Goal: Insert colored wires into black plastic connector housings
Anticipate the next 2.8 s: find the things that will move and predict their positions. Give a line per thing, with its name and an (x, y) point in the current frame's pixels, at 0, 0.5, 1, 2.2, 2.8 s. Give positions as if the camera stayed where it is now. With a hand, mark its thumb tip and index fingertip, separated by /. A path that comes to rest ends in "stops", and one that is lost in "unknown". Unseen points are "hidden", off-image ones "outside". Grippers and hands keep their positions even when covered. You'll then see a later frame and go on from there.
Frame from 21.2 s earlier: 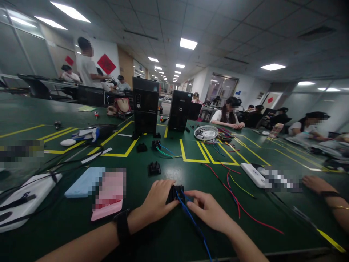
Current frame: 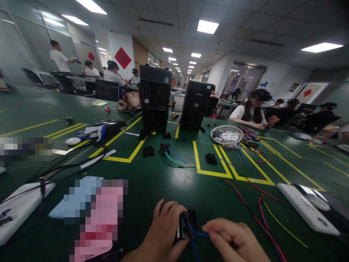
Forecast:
blue wire: hidden hidden (287, 193) (240, 175) (239, 174)
left hand: (179, 238)/(188, 216) (178, 239)/(188, 215) (178, 239)/(187, 214) (183, 221)/(187, 212) (183, 221)/(187, 212)

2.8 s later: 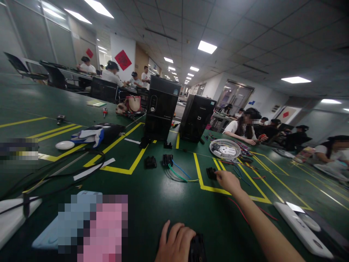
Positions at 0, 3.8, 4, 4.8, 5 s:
blue wire: (243, 193) (254, 211) stops
left hand: (190, 246)/(195, 236) (180, 259)/(192, 235) outside/(193, 236) outside/(195, 239) outside/(195, 237)

